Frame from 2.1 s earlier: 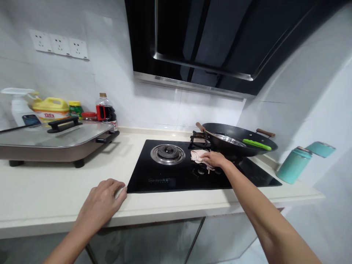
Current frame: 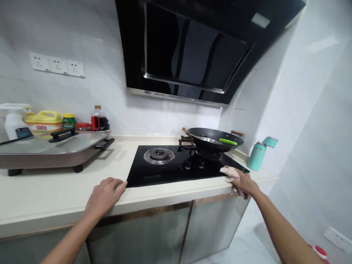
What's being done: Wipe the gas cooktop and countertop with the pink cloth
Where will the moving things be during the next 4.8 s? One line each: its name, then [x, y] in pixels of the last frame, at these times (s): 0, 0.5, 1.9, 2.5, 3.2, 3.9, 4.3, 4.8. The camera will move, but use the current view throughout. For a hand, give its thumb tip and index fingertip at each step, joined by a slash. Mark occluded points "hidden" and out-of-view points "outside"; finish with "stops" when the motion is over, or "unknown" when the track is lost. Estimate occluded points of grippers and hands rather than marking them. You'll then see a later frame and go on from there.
pink cloth: [232, 177] [178, 185] [132, 200] [180, 194] [96, 210] [58, 221] [104, 171] [106, 192]
left hand: [126, 183]/[123, 185] [126, 181]/[124, 183] [139, 191]/[138, 183] [194, 203]/[188, 189] [98, 220]/[101, 195] [66, 210]/[52, 208] [103, 169]/[93, 167] [105, 197]/[99, 188]
right hand: [234, 178]/[235, 169] [174, 188]/[177, 177] [199, 176]/[197, 177] stops

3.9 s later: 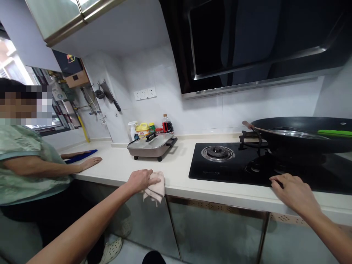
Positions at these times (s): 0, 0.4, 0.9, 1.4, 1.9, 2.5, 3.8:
pink cloth: [155, 186] [173, 159] [177, 175] [171, 171] [179, 186] [212, 196] [192, 192]
left hand: [157, 181]/[151, 178] [173, 158]/[167, 156] [176, 178]/[172, 171] [181, 169]/[175, 165] [188, 190]/[188, 181] [235, 214]/[234, 190] [198, 207]/[198, 189]

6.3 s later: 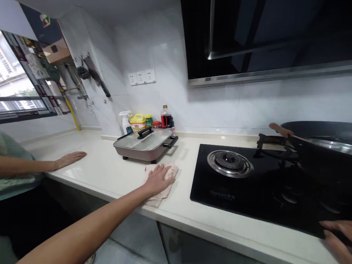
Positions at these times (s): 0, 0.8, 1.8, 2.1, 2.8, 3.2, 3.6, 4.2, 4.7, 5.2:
pink cloth: [160, 182] [192, 150] [192, 189] [197, 167] [220, 143] [238, 146] [254, 159] [233, 175] [200, 166] [242, 191]
left hand: [174, 177]/[169, 166] [203, 144]/[199, 143] [204, 189]/[203, 176] [206, 164]/[203, 159] [232, 146]/[228, 142] [256, 151]/[249, 148] [275, 169]/[269, 166] [250, 194]/[247, 180] [213, 166]/[210, 158] [260, 197]/[260, 188]

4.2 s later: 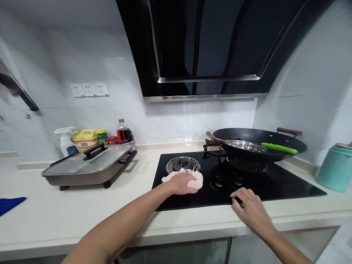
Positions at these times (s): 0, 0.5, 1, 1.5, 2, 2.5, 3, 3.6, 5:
pink cloth: [185, 180] [159, 178] [192, 191] [201, 160] [205, 173] [202, 192] [189, 201] [149, 215] [165, 178]
left hand: [197, 192]/[196, 181] [170, 176]/[168, 169] [203, 192]/[204, 185] [207, 155]/[205, 149] [215, 171]/[212, 168] [214, 198]/[214, 190] [201, 211]/[201, 192] [157, 212]/[157, 198] [115, 207]/[115, 207]
right hand: [235, 200]/[231, 199] [234, 199]/[231, 199] [234, 199]/[232, 199] [234, 196]/[232, 199] [237, 197]/[233, 199] [236, 197]/[233, 199] [237, 199]/[234, 199] [237, 198]/[234, 199] [168, 183]/[172, 176]

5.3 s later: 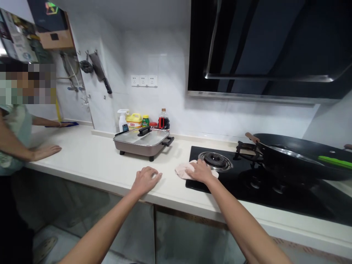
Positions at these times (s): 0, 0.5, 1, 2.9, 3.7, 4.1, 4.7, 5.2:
pink cloth: [190, 172] [171, 188] [213, 198] [339, 224] [233, 208] [234, 170] [215, 188] [258, 211]
left hand: [161, 174]/[158, 177] [158, 173]/[156, 176] stops
right hand: [186, 172]/[189, 167] [162, 186]/[168, 182] [210, 194]/[214, 194] [332, 207]/[335, 202] [226, 186]/[225, 181] [229, 159]/[233, 158] [201, 180]/[202, 172] [253, 199]/[246, 192]

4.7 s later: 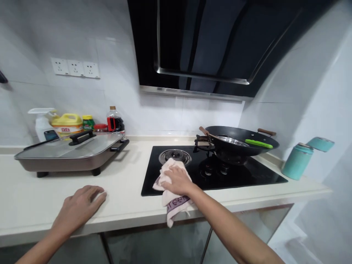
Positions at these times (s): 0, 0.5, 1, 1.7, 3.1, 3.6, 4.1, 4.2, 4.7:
pink cloth: [175, 188] [210, 199] [241, 184] [236, 191] [206, 184] [144, 202] [238, 186] [252, 189] [258, 196]
right hand: [160, 184]/[162, 174] [206, 190]/[201, 184] [235, 172]/[231, 172] [231, 182]/[230, 180] [202, 193]/[204, 180] [140, 231]/[142, 206] [239, 188]/[239, 183] [251, 186]/[254, 181] [256, 208]/[263, 186]

